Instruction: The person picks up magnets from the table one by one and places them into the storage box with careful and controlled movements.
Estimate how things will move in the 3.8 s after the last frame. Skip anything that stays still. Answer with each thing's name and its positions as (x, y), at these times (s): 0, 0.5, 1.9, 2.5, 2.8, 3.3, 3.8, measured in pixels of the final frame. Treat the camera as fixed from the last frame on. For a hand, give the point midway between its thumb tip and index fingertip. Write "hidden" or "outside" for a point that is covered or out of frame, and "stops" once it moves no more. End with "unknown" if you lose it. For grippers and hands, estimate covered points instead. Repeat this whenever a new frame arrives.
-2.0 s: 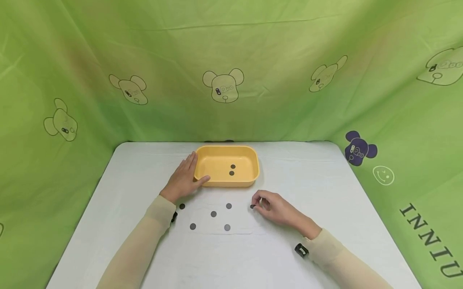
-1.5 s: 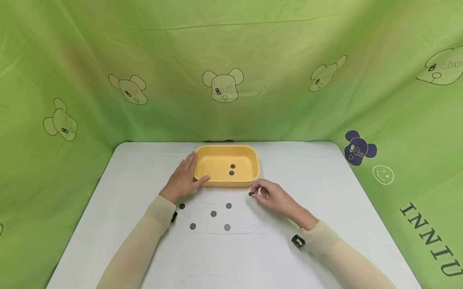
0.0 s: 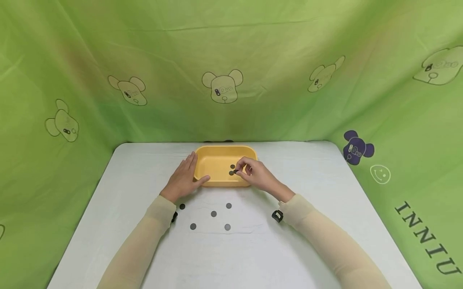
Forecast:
small round dark magnet: (236, 172) (231, 170) (224, 172) stops
right hand: (249, 172) (245, 170) (237, 172) stops

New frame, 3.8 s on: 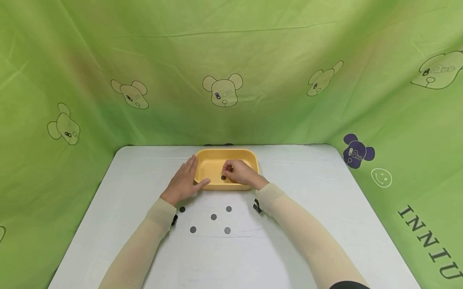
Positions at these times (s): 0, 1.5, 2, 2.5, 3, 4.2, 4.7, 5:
right hand: (236, 173) (256, 163) (258, 164) stops

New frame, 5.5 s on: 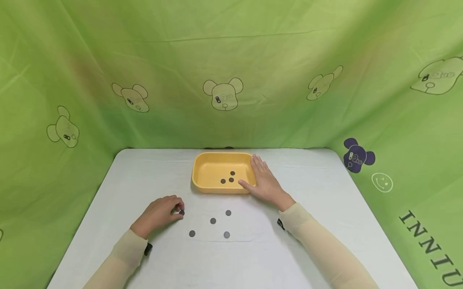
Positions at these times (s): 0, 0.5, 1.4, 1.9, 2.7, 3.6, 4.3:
small round dark magnet: (182, 213) (181, 213) (186, 210) (193, 201) (203, 184) (214, 177) (217, 179)
left hand: (194, 215) (194, 215) (198, 212) (205, 202) (216, 185) (226, 178) (228, 180)

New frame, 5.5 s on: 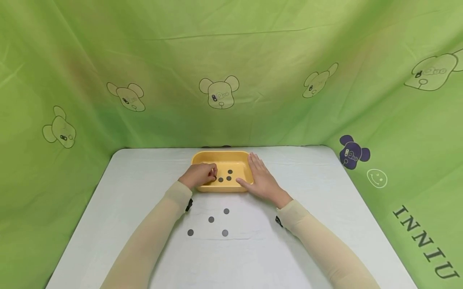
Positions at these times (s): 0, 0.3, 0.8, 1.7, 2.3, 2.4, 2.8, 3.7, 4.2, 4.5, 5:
left hand: (228, 178) (227, 178) (227, 177) (221, 172) (213, 182) (211, 184) (205, 194) (203, 213) (204, 223) (205, 226) (204, 231)

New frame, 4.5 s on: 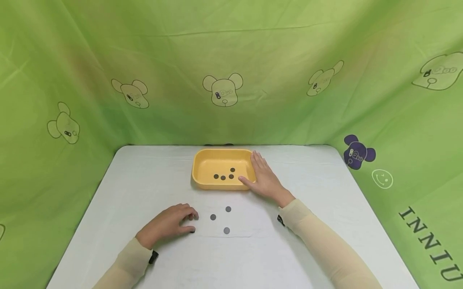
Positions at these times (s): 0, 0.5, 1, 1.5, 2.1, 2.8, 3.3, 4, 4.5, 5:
small round dark magnet: (192, 230) (192, 230) (192, 229) (193, 229) (192, 230) (194, 229) (197, 219) (202, 198) (205, 188) (211, 180)
left hand: (207, 224) (207, 229) (206, 229) (204, 230) (204, 231) (205, 231) (209, 220) (214, 200) (217, 189) (223, 182)

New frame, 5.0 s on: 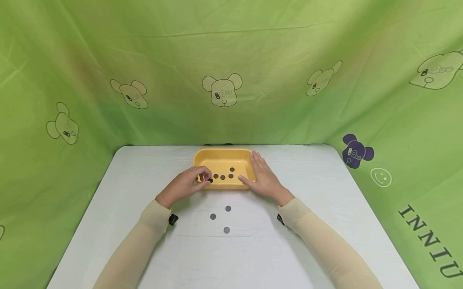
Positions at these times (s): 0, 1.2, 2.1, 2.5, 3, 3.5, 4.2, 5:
small round dark magnet: (211, 180) (219, 167) (221, 169) stops
left hand: (223, 182) (232, 169) stops

